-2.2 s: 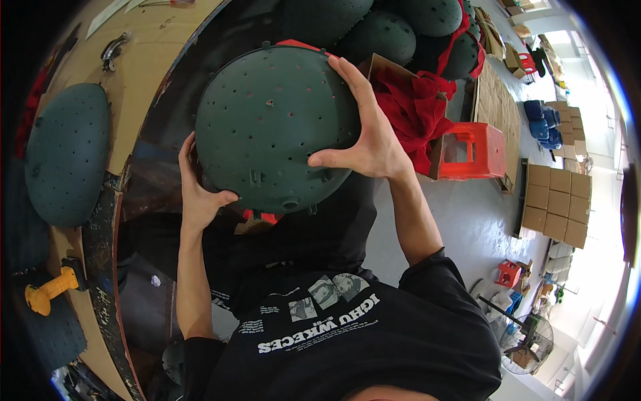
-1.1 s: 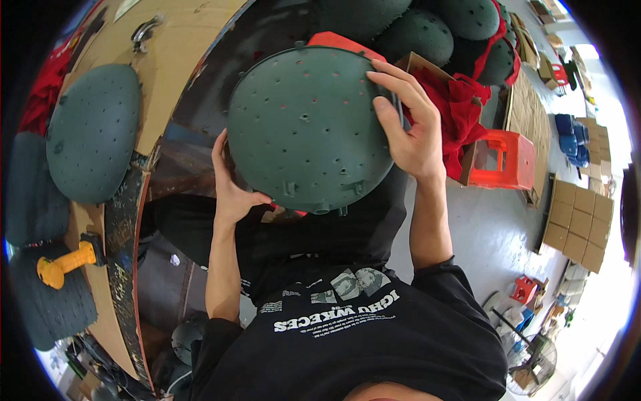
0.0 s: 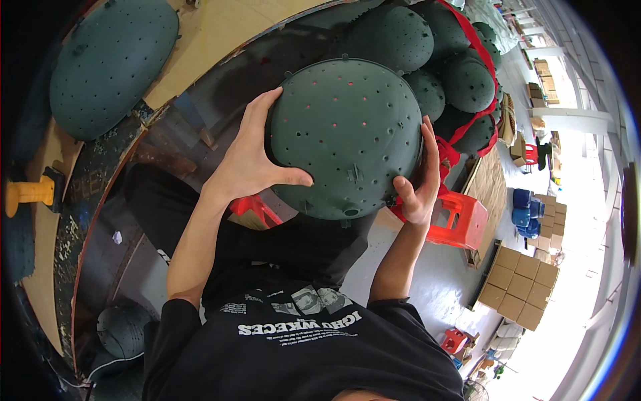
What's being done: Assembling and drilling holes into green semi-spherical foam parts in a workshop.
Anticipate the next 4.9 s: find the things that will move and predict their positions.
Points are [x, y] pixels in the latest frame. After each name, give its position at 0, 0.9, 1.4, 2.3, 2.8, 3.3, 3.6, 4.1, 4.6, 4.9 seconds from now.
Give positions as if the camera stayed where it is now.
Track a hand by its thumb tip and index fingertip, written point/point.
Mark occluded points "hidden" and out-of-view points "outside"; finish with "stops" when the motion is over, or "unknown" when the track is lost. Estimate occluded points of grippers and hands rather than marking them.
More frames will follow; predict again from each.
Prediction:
green perforated dome shell: [346, 138] [357, 144] [337, 134] [316, 135] [308, 140] [289, 142] [283, 159] stops
left hand: [309, 182]/[280, 88] [320, 185]/[297, 89] [300, 158]/[275, 88] [280, 150]/[255, 102] [262, 152]/[243, 117] [254, 155]/[225, 143] [240, 185]/[218, 173] [230, 196]/[210, 183] [205, 179]/[222, 181] [211, 172]/[226, 173]
right hand: [393, 180]/[425, 125] [408, 187]/[435, 133] [390, 153]/[410, 107] [373, 122]/[380, 91] [362, 134]/[353, 118] [325, 110]/[315, 96] [318, 119]/[305, 110] [320, 117]/[306, 111] [333, 107]/[302, 116] [332, 106]/[302, 117]

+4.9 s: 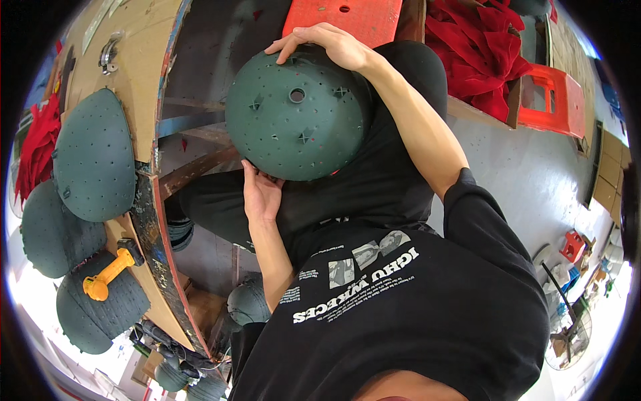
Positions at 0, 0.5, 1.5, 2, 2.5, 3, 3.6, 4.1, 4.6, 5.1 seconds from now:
left hand: [239, 160]/[261, 147] [240, 152]/[261, 144] [240, 154]/[258, 140] [243, 155]/[258, 140] [243, 158]/[259, 142] [243, 157]/[260, 141] [246, 156]/[259, 141] [245, 156]/[259, 142] [254, 169]/[258, 157] [260, 173]/[261, 163]
right hand: [298, 31]/[280, 61] [294, 34]/[280, 56] [290, 29]/[293, 59] [295, 31]/[292, 58] [295, 46]/[278, 57] [297, 44]/[279, 56] [291, 44]/[276, 56] [279, 63]/[273, 57] [264, 54]/[264, 54] [257, 60]/[265, 56]

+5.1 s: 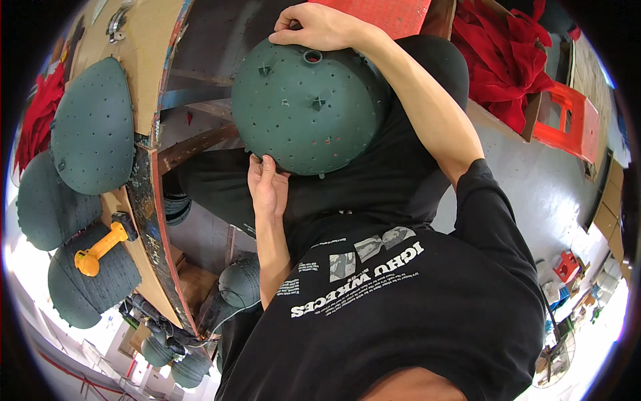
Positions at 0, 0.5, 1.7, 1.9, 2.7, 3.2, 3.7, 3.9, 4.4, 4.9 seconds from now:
green perforated dome shell: [309, 105] [308, 104] [301, 102] [305, 98] [306, 103] [305, 99] [308, 100] [309, 100] [304, 93] [298, 33]
left hand: [266, 153]/[268, 143] [265, 155]/[267, 142] [258, 144]/[260, 129] [262, 143]/[261, 126] [267, 168]/[265, 144] [268, 161]/[268, 139] unknown

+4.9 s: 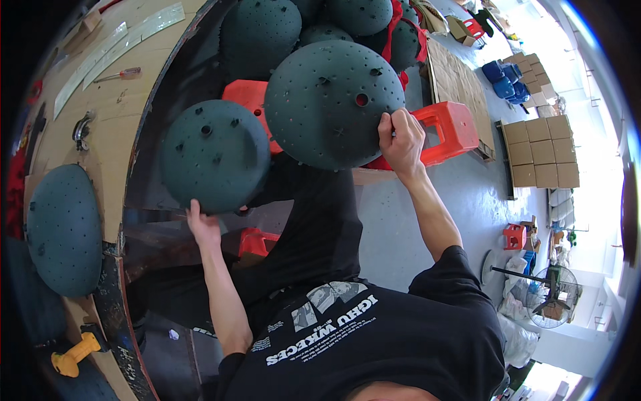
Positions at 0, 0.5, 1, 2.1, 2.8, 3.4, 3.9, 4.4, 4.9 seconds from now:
green perforated dome shell: [214, 155] [241, 135] [251, 120] [258, 108] [269, 104] [267, 108] [265, 110] [248, 119] [251, 113]
green perforated dome shell: [335, 104] [337, 119] [344, 133] [347, 132] stops
left hand: [191, 200]/[191, 191] [215, 168]/[223, 168] [234, 154]/[226, 150] [265, 141]/[237, 118] [272, 132]/[257, 107] [272, 126]/[234, 122] [230, 112]/[240, 115] [203, 145]/[214, 138] [208, 140]/[218, 135]
right hand: [386, 112]/[398, 127] [383, 132]/[394, 148] [386, 147]/[398, 162] [384, 149]/[396, 164] [389, 146]/[399, 160] [393, 146]/[400, 160] [399, 143]/[403, 158] stops

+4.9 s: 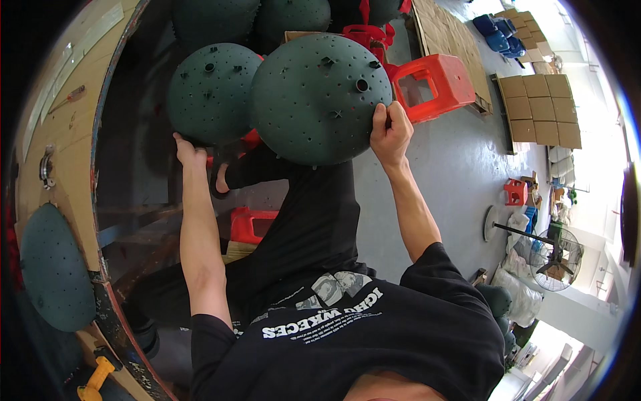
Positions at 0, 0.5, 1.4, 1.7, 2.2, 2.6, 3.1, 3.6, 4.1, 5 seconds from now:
green perforated dome shell: [212, 94] [216, 91] [192, 110] stops
green perforated dome shell: [322, 98] [325, 99] [286, 116] [257, 135] [211, 191] [215, 193] [214, 196] stops
left hand: [174, 132]/[185, 123] [181, 128]/[193, 130] [212, 145]/[211, 131] [202, 173]/[198, 158] [176, 243]/[173, 233] [175, 242]/[177, 234] stops
right hand: [380, 104]/[388, 119] [381, 106]/[389, 121] [349, 125]/[366, 138] [326, 136]/[344, 145] [280, 145]/[282, 144] [273, 140]/[261, 140] [266, 144]/[259, 140] stops

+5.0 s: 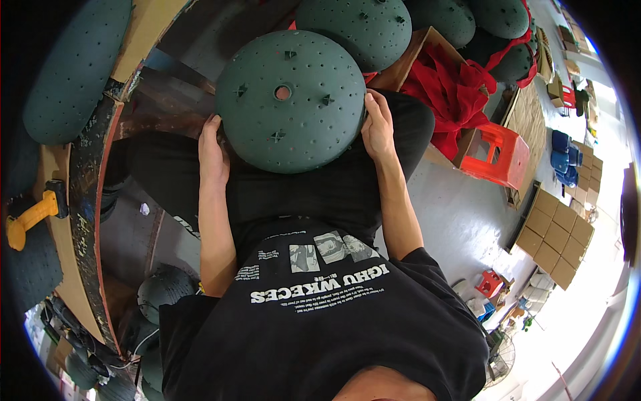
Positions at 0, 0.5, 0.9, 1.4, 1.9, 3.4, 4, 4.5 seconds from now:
green perforated dome shell: [290, 101] [293, 101] [293, 101] [288, 105] [299, 98] [342, 95] [341, 95] [383, 75]
left hand: [214, 116]/[225, 109] [221, 115]/[219, 111] [222, 115]/[221, 108] [215, 131]/[215, 131] [198, 139]/[208, 144] [311, 144]/[262, 71] [310, 147]/[265, 73] [266, 135]/[265, 119]
right hand: [370, 94]/[362, 88] [373, 96]/[364, 89] [372, 95]/[365, 90] [376, 91]/[360, 92] [379, 93]/[360, 92] [421, 112]/[400, 108] [413, 114]/[395, 104] [453, 121]/[442, 101]

